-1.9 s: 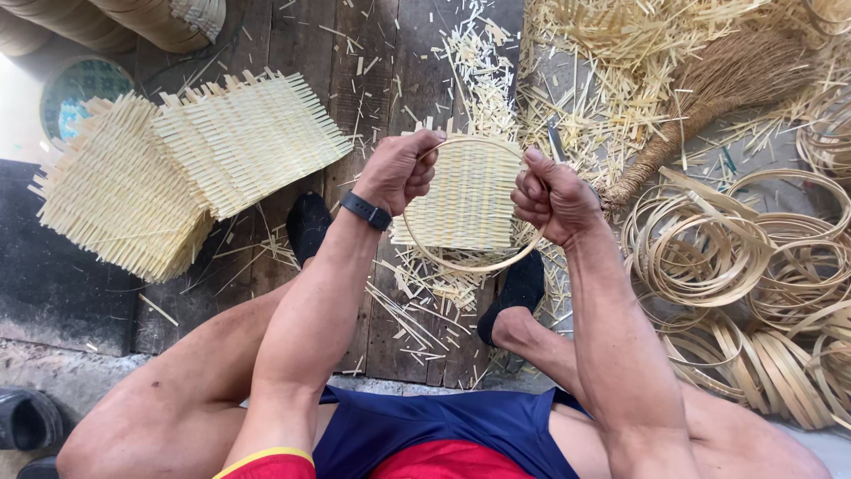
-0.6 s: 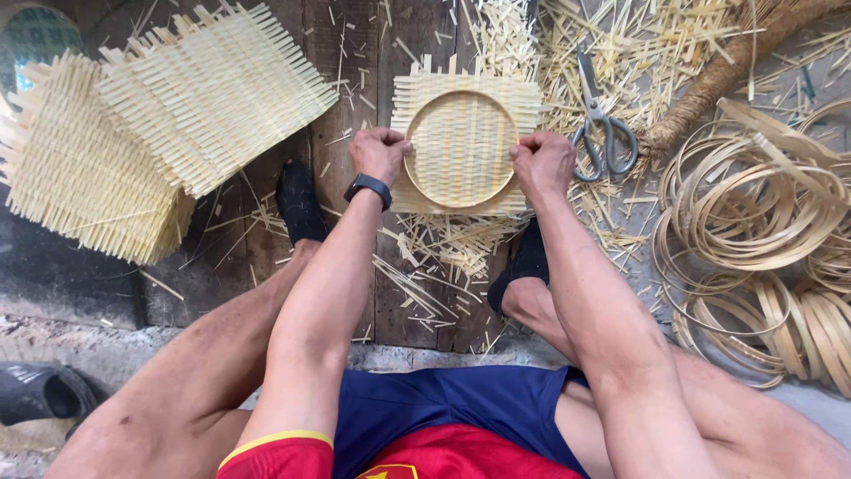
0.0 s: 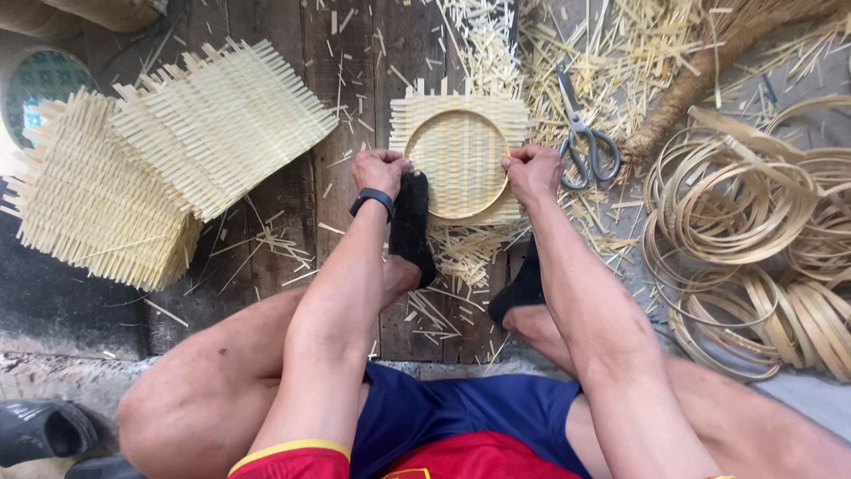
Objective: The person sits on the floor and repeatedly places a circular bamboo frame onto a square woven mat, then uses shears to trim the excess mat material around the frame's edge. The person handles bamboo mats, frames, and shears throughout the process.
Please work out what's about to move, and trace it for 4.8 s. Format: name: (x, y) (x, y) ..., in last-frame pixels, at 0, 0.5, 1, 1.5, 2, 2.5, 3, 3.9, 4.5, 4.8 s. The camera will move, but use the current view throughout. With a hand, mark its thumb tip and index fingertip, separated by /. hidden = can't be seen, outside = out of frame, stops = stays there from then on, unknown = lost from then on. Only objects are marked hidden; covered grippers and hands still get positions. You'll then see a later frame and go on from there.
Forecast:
thin bamboo hoop: (456, 164) (457, 166) (467, 156) (456, 155) (456, 155) (458, 162) (456, 165) (481, 154) (449, 159) (457, 160)
woven bamboo mat: (459, 157) (459, 157) (471, 152) (456, 155) (455, 156) (458, 167) (456, 168) (487, 161) (450, 155) (460, 156)
round wooden mold: hidden hidden hidden hidden hidden hidden hidden (482, 144) (449, 157) (459, 160)
large metal shears: (580, 133) (580, 133) (580, 133) (580, 133) (580, 133) (580, 133) (580, 133) (580, 133) (566, 155) (574, 173)
left hand: (406, 159)/(399, 154) (406, 160)/(401, 154) (463, 101)/(459, 101) (452, 98)/(450, 99) (454, 96)/(444, 105) (450, 106)/(430, 95) (413, 141)/(407, 150) (457, 182)/(476, 165) (480, 183)/(437, 125) (468, 197)/(475, 128)
right hand: (507, 158)/(511, 152) (506, 155)/(516, 158) (452, 210)/(452, 228) (463, 94)/(463, 89) (484, 97)/(491, 118) (464, 87)/(469, 96) (424, 109)/(447, 117) (611, 182)/(622, 177) (554, 199)/(565, 186) (561, 193)/(581, 195)

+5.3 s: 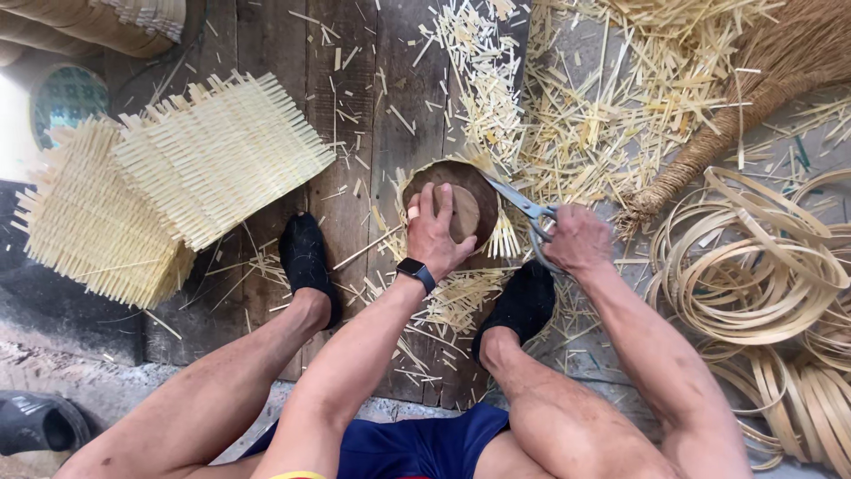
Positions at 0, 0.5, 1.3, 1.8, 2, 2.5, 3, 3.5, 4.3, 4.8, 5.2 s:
thin bamboo hoop: (449, 209) (459, 213) (454, 215) (453, 220) (452, 222) (451, 220) (450, 224) (450, 220) (448, 220) (457, 227) (473, 229)
round wooden mold: (451, 209) (459, 213) (455, 215) (455, 220) (453, 222) (452, 220) (451, 224) (451, 220) (450, 220) (456, 231) (472, 234)
large metal shears: (535, 213) (538, 210) (541, 206) (531, 202) (531, 205) (519, 204) (522, 207) (534, 209) (530, 202) (589, 174) (589, 174)
left hand: (471, 242)/(448, 183) (462, 252)/(469, 193) (460, 252)/(452, 189) (453, 254)/(466, 194) (452, 253)/(466, 193) (464, 254)/(457, 185) (467, 257)/(473, 198) (476, 252)/(453, 190) (448, 266)/(476, 206) (462, 176)/(451, 175) (498, 186)/(488, 179)
right hand: (547, 224)/(559, 217) (555, 223)/(568, 219) (555, 215)/(566, 210) (541, 220)/(567, 208) (547, 217)/(561, 212) (528, 232)/(558, 206) (544, 218)/(557, 211) (535, 222)/(561, 214) (551, 212)/(562, 211) (543, 224)/(558, 215) (514, 221)/(517, 224)

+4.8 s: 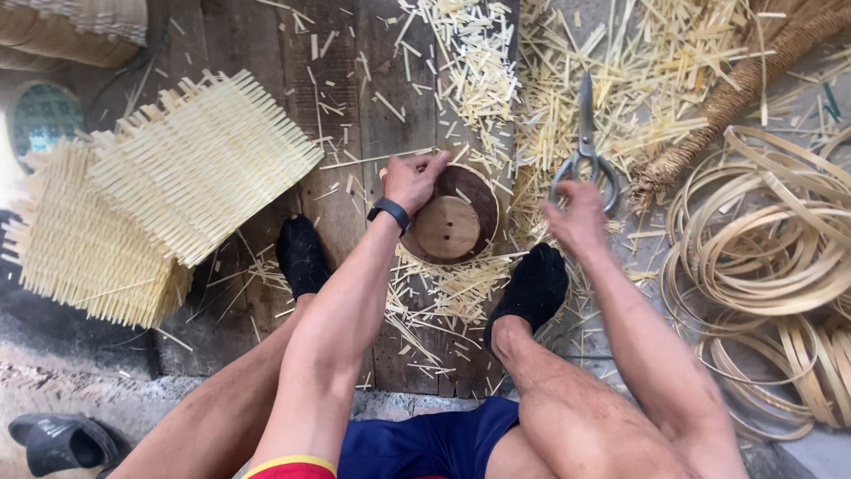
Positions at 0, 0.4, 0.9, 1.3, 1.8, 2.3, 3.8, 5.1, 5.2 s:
thin bamboo hoop: (448, 214) (466, 214) (465, 214) (465, 212) (462, 207) (461, 208) (409, 200) hidden hidden
round wooden mold: (448, 218) (466, 219) (466, 217) (465, 210) (462, 208) (461, 209) (531, 217) (454, 199) (455, 197)
left hand: (449, 160)/(439, 159) (489, 167)/(479, 159) (426, 198)/(417, 190) (413, 194)/(418, 189) (428, 227)/(433, 235) (432, 226)/(433, 224) (371, 198)/(370, 204) (257, 194)/(237, 169) (253, 188)/(241, 177)
right hand: (540, 204)/(557, 193) (509, 203)/(513, 206) (509, 225)/(508, 220) (513, 230)/(505, 220) (497, 232)/(494, 233) (495, 235)/(494, 228) (549, 236)/(538, 195) (491, 224)/(484, 235) (493, 224)/(486, 236)

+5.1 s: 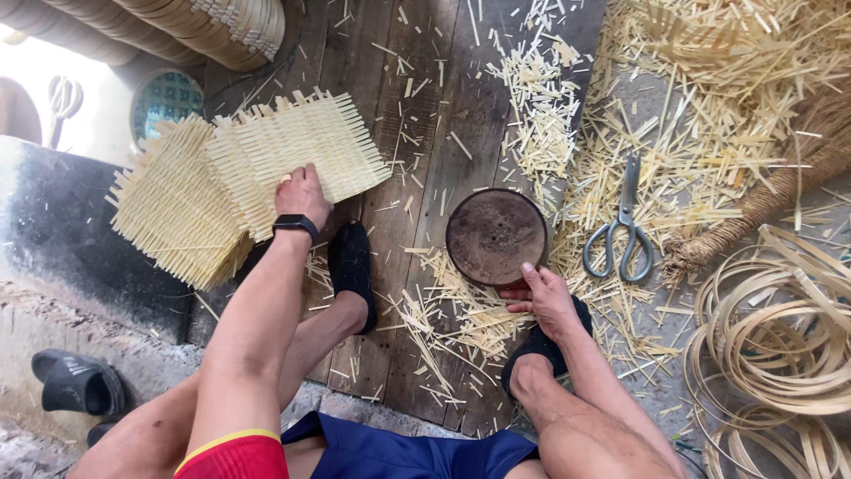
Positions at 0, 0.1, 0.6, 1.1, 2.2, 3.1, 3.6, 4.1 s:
woven bamboo mat: (299, 157) (300, 156) (493, 227) (494, 232) (516, 238) stops
thin bamboo hoop: hidden hidden hidden hidden (756, 332) (569, 359) (531, 285) (527, 253)
left hand: (325, 197)/(314, 172) (326, 190)/(319, 179) (447, 271)/(483, 267) (443, 230)/(434, 222) (609, 265)/(617, 222) (529, 233)/(537, 285) (490, 201)/(484, 231) (466, 186)/(462, 219)
right hand: (527, 265)/(517, 275) (528, 266)/(519, 277) (549, 246)/(542, 241) (534, 253)/(540, 249) outside (535, 284)/(551, 269) (633, 241)/(623, 289) (638, 235)/(597, 262)

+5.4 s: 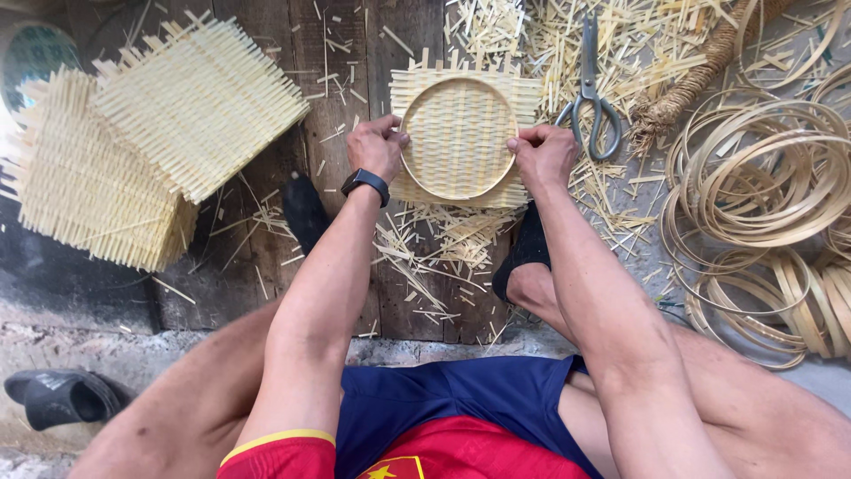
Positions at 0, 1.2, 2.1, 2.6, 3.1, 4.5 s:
large metal shears: (588, 96) (588, 96) (588, 96) (588, 96) (588, 96) (570, 134)
woven bamboo mat: (463, 136) (468, 154) (460, 157) (459, 149) (461, 153) (463, 130)
thin bamboo hoop: (459, 138) (460, 160) (455, 160) (455, 155) (459, 158) (448, 142)
left hand: (403, 138)/(399, 123) (432, 121)/(432, 105) (459, 95)/(456, 94) (453, 93)/(431, 77) (418, 112)/(414, 121) (468, 179)/(455, 111)
right hand: (513, 142)/(518, 134) (486, 177)/(487, 203) (497, 95)/(503, 123) (473, 79)/(474, 107) (434, 96)/(457, 104) (555, 183)/(567, 175)

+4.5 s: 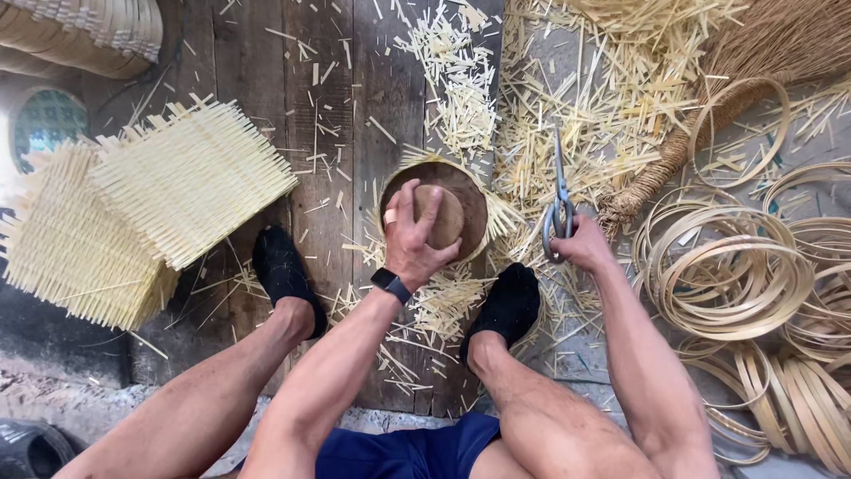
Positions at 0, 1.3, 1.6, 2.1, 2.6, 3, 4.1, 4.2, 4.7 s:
round wooden mold: (435, 213) (446, 223) (441, 219) (448, 225) (446, 227) (445, 226) (444, 223) (449, 224) (453, 231)
large metal shears: (560, 202) (511, 209) (519, 210) (509, 204) (519, 204) (513, 206) (519, 203) (507, 203) (518, 210)
thin bamboo hoop: (435, 213) (446, 223) (441, 219) (448, 225) (446, 227) (445, 226) (444, 223) (449, 224) (453, 231)
left hand: (455, 246)/(440, 188) (455, 259)/(466, 200) (468, 248)/(444, 188) (452, 263)/(466, 203) (461, 269)/(467, 201) (458, 264)/(466, 202) (463, 254)/(459, 195) (460, 260)/(468, 202) (460, 264)/(469, 201)
right hand: (547, 246)/(560, 238) (537, 224)/(555, 217) (533, 228)/(557, 214) (539, 221)/(555, 210) (541, 217)/(553, 209) (536, 222)/(551, 207) (534, 221)/(554, 205) (531, 224)/(552, 204) (543, 219)/(557, 209)

